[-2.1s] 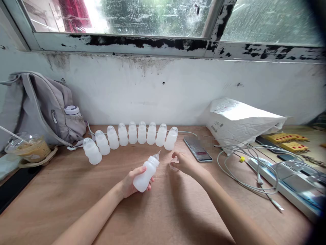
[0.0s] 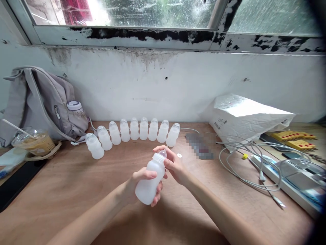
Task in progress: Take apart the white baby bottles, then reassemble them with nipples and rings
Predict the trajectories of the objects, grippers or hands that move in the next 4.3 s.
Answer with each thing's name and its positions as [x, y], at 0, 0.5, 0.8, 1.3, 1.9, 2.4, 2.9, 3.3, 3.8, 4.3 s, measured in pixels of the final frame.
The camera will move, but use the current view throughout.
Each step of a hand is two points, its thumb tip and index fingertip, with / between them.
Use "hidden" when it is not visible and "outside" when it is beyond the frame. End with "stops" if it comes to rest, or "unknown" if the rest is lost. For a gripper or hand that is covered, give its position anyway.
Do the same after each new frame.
white baby bottle: [150, 182] [146, 175] [148, 176] [147, 176] [143, 175] [143, 176] [143, 177] [144, 177] [146, 164] [147, 164]
clear nipple with ring: [161, 156] [158, 153] [159, 155] [158, 156] [156, 157] [155, 158] [156, 160] [156, 159] [158, 154] [158, 166]
left hand: [155, 173]/[164, 178] [155, 166]/[160, 170] [157, 169]/[161, 173] [155, 168]/[161, 173] [146, 165]/[157, 174] [147, 167]/[156, 175] [148, 170]/[157, 177] [148, 170]/[157, 178] [153, 170]/[149, 159] [153, 171]/[150, 160]
right hand: [162, 160]/[155, 153] [165, 146]/[162, 151] [163, 146]/[165, 155] [162, 147]/[162, 153] [161, 149]/[158, 153] [158, 151]/[158, 155] [158, 152]/[160, 156] [158, 153]/[158, 155] [161, 149]/[161, 150] [156, 164]/[156, 167]

